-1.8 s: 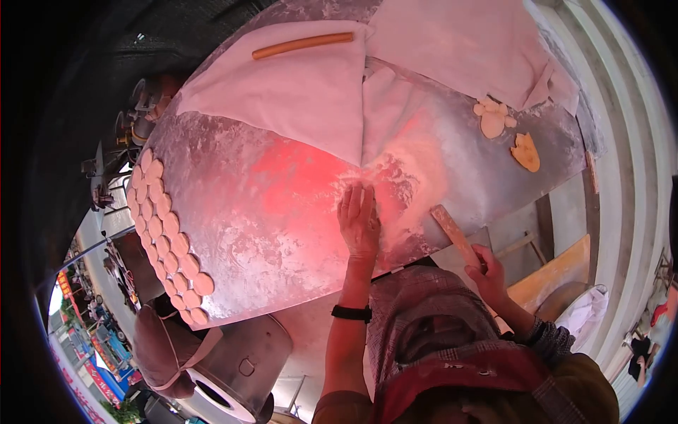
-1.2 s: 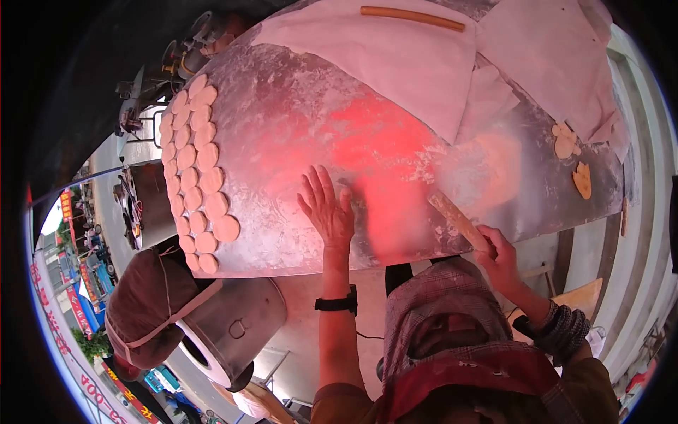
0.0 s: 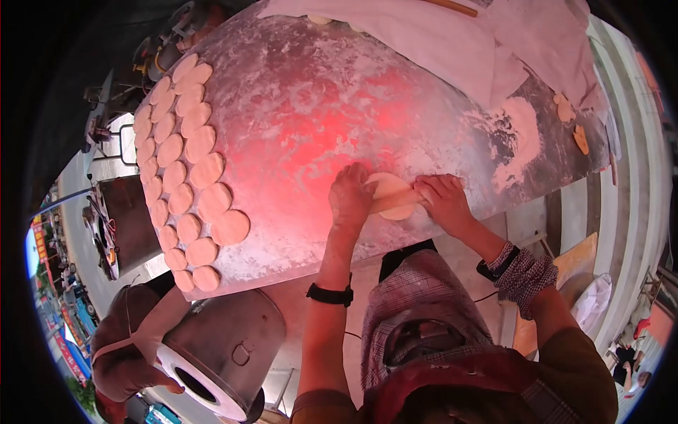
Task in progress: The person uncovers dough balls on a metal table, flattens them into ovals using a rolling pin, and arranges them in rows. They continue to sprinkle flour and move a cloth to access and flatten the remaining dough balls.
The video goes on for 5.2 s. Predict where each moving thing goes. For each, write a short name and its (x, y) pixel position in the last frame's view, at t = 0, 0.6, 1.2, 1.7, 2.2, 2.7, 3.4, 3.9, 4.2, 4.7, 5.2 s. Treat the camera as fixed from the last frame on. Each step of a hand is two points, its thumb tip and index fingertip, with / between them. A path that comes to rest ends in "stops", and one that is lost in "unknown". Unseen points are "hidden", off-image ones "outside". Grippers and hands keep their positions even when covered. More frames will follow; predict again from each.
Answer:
wooden rolling pin: (400, 197) (340, 170) (343, 172) (381, 229) (371, 245) (509, 152) (543, 130) (535, 126) (537, 138) (502, 136) (440, 161)
pale dough piece: (390, 196) (354, 188) (352, 189) (369, 204) (246, 254) stops
pale dough piece: hidden hidden hidden hidden hidden hidden (499, 60) (502, 95) (496, 99) (448, 168) (406, 167)
left hand: (371, 185)/(358, 174) (306, 143)/(277, 131) (314, 154)/(286, 140) (355, 210)/(332, 198) (235, 263)/(231, 264) (451, 150)/(443, 130) (496, 61)/(487, 44) (502, 108)/(505, 89) (504, 115)/(502, 100) (439, 168)/(433, 152) (413, 168)/(394, 145)
right hand: (423, 204)/(418, 182) (347, 138)/(339, 108) (354, 152)/(347, 118) (403, 230)/(393, 214) (405, 253)/(399, 236) (514, 187)/(519, 181) (551, 158)/(550, 153) (546, 153)/(545, 148) (545, 164)/(544, 159) (513, 173)/(516, 163) (460, 190)/(463, 171)

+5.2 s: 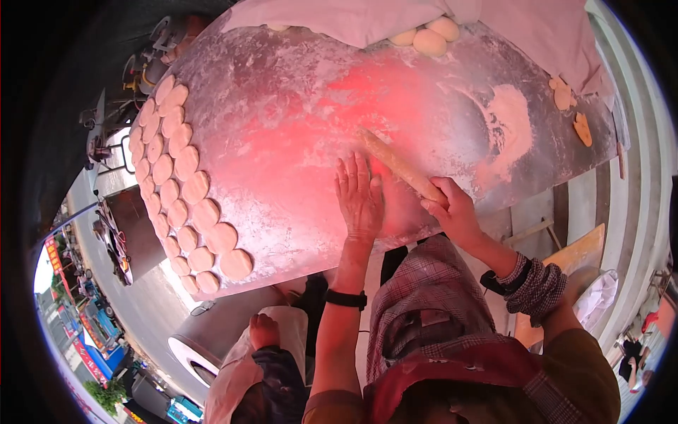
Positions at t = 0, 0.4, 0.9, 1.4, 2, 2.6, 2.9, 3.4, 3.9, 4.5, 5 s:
wooden rolling pin: (405, 170) (340, 161) (376, 207) (342, 188) (339, 189) (355, 243) (350, 245) (382, 236) (452, 197) (572, 183) (556, 170)
pale dough piece: (362, 182) (340, 166) (351, 194) (339, 192) (341, 202) (319, 232) (267, 250) stops
pale dough piece: (429, 42) (429, 42) (429, 42) (429, 42) (429, 42) (429, 42) (429, 42) (429, 42) (429, 42) (467, 74) (478, 113)
left hand: (376, 178)/(357, 154) (310, 139)/(285, 126) (348, 185)/(334, 170) (315, 169)/(288, 155) (304, 155)/(279, 143) (313, 227)/(310, 222) (255, 249)/(252, 245) (291, 245)/(264, 241) (391, 183)/(362, 161) (473, 75)/(458, 58) (495, 115)/(490, 95)
right hand: (428, 200)/(432, 178) (359, 137)/(350, 104) (411, 207)/(402, 192) (354, 171)/(347, 138) (346, 157)/(334, 128) (382, 234)/(368, 223) (383, 248)/(371, 233) (412, 251)/(408, 232) (475, 228)/(481, 211) (580, 210)/(581, 201) (569, 194)/(569, 184)

